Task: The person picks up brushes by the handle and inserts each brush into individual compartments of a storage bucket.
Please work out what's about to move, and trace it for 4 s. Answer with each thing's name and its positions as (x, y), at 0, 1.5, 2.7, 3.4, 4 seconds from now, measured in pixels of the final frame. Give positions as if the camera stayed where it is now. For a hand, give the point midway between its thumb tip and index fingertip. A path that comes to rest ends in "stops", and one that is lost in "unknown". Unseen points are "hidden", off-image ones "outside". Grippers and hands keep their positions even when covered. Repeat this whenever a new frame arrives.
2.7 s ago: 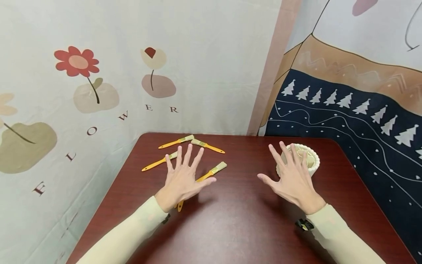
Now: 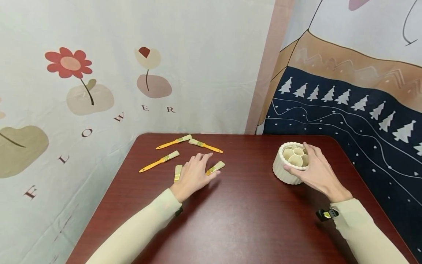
cream ribbed storage bucket with compartments: (292, 163) (269, 168) (255, 173) stops
left hand: (210, 163) (208, 169) stops
right hand: (290, 155) (267, 162) (253, 167) stops

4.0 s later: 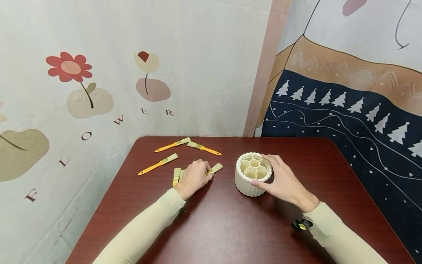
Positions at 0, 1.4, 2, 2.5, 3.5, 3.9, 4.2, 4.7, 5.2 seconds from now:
yellow-handled paint brush: (209, 173) (209, 169) (210, 166) (212, 164) (216, 161) (218, 158) (219, 156) (221, 153) (223, 150)
left hand: (205, 174) (205, 168) (206, 166) (208, 164) (214, 160) (215, 157) (216, 155) (217, 151) (219, 148)

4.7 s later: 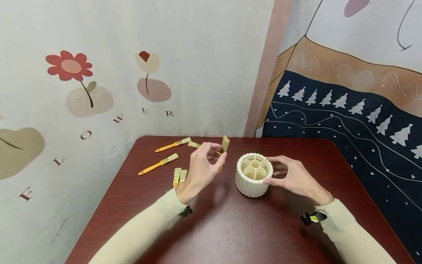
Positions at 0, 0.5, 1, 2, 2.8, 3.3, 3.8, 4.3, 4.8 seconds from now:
yellow-handled paint brush: (222, 154) (225, 151) (229, 149) (234, 149) (240, 152) (241, 158) (241, 163) stops
left hand: (218, 152) (220, 149) (222, 146) (227, 146) (232, 150) (233, 156) (234, 161) stops

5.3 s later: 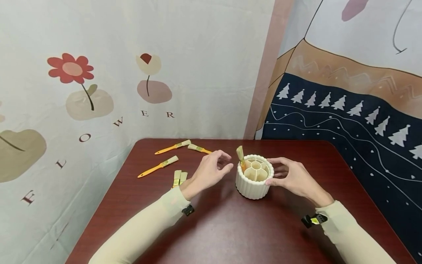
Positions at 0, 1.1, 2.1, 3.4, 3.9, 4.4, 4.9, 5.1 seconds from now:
left hand: (225, 163) (183, 175) (178, 186) (182, 186) (183, 186) (183, 185) stops

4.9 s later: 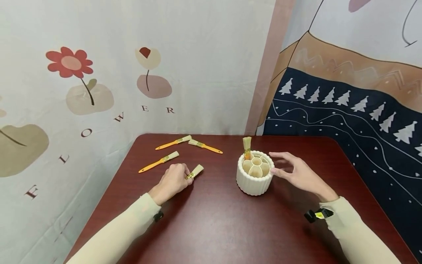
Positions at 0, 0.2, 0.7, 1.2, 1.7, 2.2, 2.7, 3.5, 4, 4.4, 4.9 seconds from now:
yellow-handled paint brush: (186, 180) (187, 179) (188, 172) (192, 164) (197, 161) (203, 158) (211, 153) (226, 147) (233, 146) (237, 147) (240, 153)
left hand: (184, 179) (185, 178) (184, 172) (188, 166) (194, 162) (199, 159) (207, 152) (220, 145) (227, 145) (230, 146) (234, 151)

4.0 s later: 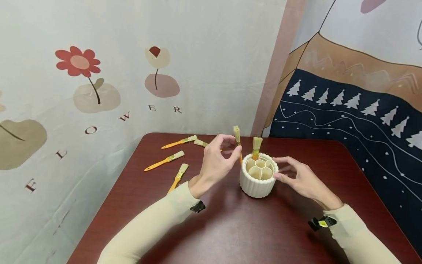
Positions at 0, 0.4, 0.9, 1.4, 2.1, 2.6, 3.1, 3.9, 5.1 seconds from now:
yellow-handled paint brush: (239, 146) (243, 148) (246, 153) (247, 157) (247, 161) (246, 164) (247, 162) stops
left hand: (233, 145) (236, 146) (240, 151) (241, 154) (240, 158) (239, 161) (240, 160) (228, 161) (190, 165)

